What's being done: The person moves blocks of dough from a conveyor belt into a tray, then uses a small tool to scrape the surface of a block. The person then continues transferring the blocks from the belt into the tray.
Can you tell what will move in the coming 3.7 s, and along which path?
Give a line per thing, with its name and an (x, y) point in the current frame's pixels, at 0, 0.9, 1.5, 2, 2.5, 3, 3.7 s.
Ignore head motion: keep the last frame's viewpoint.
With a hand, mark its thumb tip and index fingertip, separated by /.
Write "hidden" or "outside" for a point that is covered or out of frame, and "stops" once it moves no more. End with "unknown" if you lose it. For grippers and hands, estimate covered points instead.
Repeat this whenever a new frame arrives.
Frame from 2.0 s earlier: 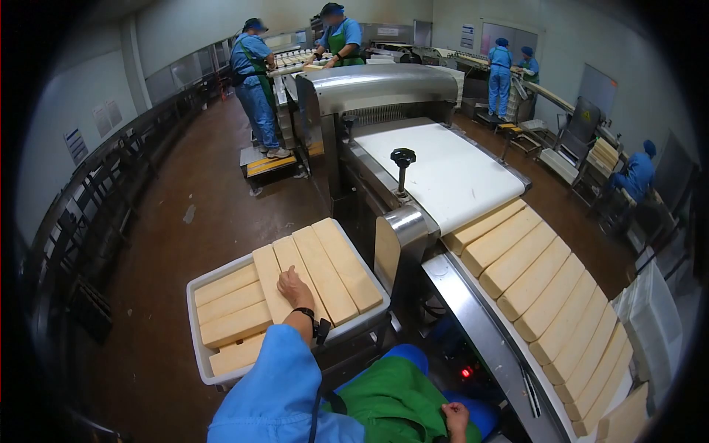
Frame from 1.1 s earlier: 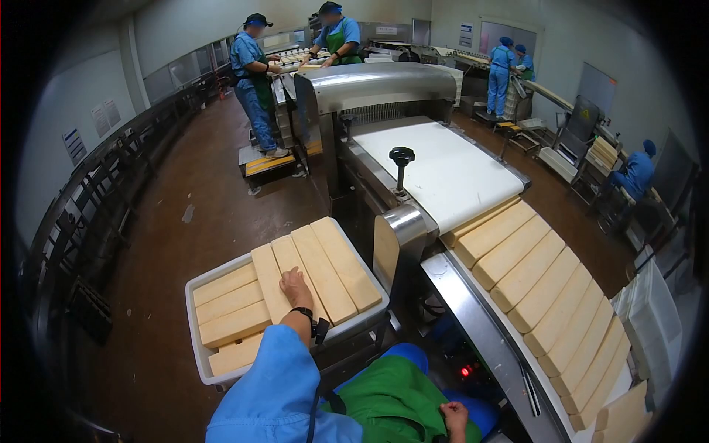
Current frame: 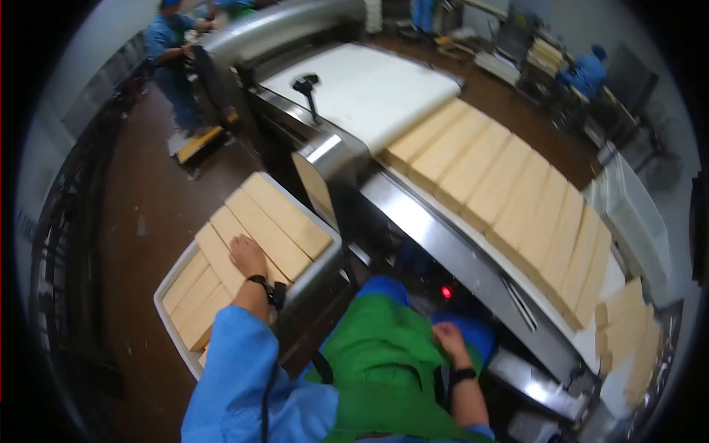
long pale dough block 1: (619, 303) (619, 303) (619, 303) (619, 303) (607, 288) (597, 288) (590, 285)
long pale dough block 2: (623, 330) (623, 330) (623, 330) (623, 330) (623, 330) (619, 315) (637, 301)
right hand: (434, 328)/(435, 330) (436, 272)/(430, 270) (436, 270)/(432, 270) (472, 326)/(462, 318) (594, 284)/(608, 288) (583, 306)/(605, 299) (591, 283)/(609, 284)

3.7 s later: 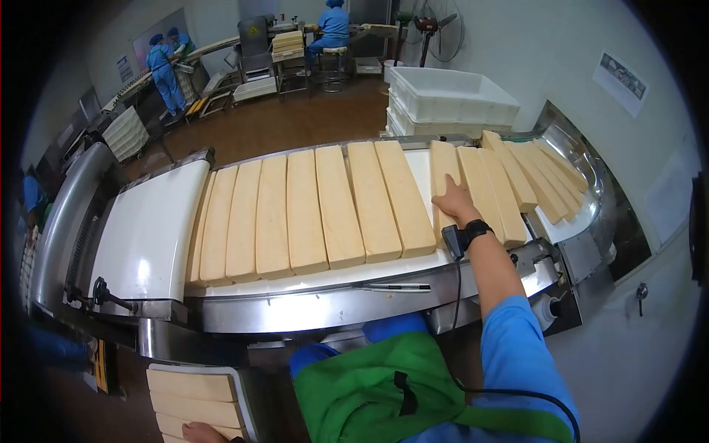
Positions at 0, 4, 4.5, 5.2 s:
long pale dough block 1: (446, 188) (422, 189) stops
long dough block with blemish: (511, 172) (511, 172) (511, 172) (499, 191)
long pale dough block 4: hidden (515, 196) (505, 192) (488, 184)

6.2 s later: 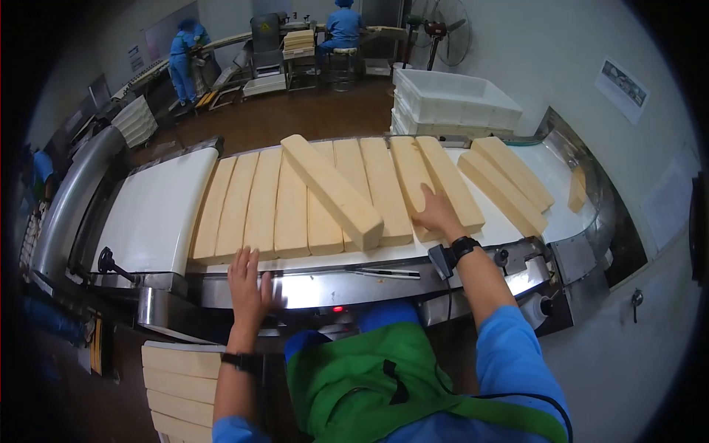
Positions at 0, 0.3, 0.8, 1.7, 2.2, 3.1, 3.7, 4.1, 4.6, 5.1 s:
long pale dough block 5: (502, 194) (502, 194) (499, 188) (455, 183) (450, 183) (423, 187) stops
long pale dough block 6: (512, 175) (512, 175) (512, 175) (512, 175) (512, 175) (461, 184) (447, 186) stops
long pale dough block 7: (525, 169) (525, 169) (525, 169) (525, 169) (525, 169) (525, 169) (487, 182) (466, 185) stops
long pale dough block 8: (577, 188) (577, 188) (577, 188) (577, 188) (577, 188) (577, 188) (577, 188) (557, 182) (495, 175) (466, 174)
left hand: (261, 278)/(255, 255) (276, 266)/(261, 242) stops
right hand: (414, 215)/(425, 184) (442, 211)/(458, 185) (525, 206)/(548, 209) (457, 220)/(470, 197) (425, 232)/(425, 200) (490, 204)/(492, 193) (497, 209)/(510, 200) (537, 197)/(552, 195) (515, 201)/(511, 199) (390, 279)/(392, 268)

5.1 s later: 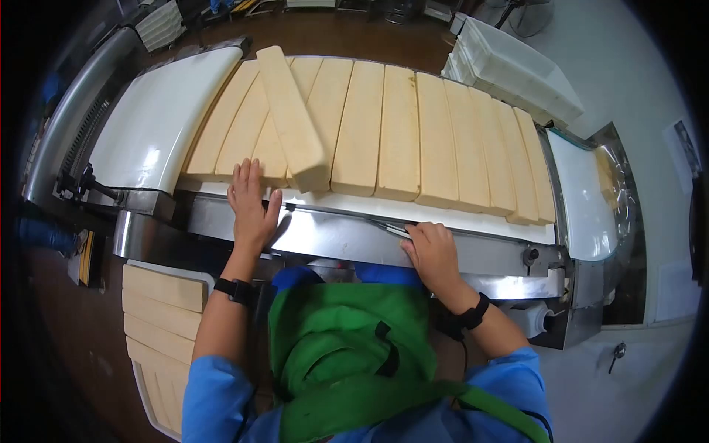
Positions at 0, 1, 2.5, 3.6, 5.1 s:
long pale dough block 3: (292, 116) (292, 116) (292, 116) (247, 112) (145, 305)
small metal tweezers: (397, 230) (415, 86) (390, 78) (389, 82) (438, 244)
left hand: (276, 194)/(255, 163) (281, 195)/(254, 159) (283, 193)/(245, 163) (280, 191)/(228, 168) (185, 421)/(139, 353)
right hand: (407, 247)/(413, 236) (422, 93)/(422, 93) (404, 84)/(405, 84) (396, 93)/(398, 93) (450, 236)/(463, 211)

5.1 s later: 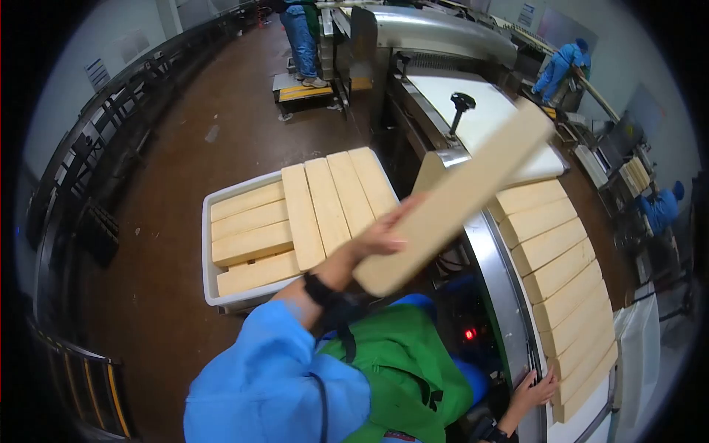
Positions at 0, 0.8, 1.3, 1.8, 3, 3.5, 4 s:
long pale dough block 3: (456, 199) (276, 223) (278, 222) (278, 222) (278, 222) hidden hidden
left hand: (405, 247)/(424, 198) (294, 241)/(278, 219) (331, 246)/(310, 222) (322, 216)/(300, 210) (338, 195)/(319, 190) (342, 195)/(325, 194) (377, 217)/(370, 199)
right hand: (537, 372)/(554, 368) (537, 378)/(544, 379) (541, 379)/(545, 381) (543, 379)/(548, 381) (461, 311)/(459, 321) (450, 318)/(448, 321) (497, 375)/(491, 373)

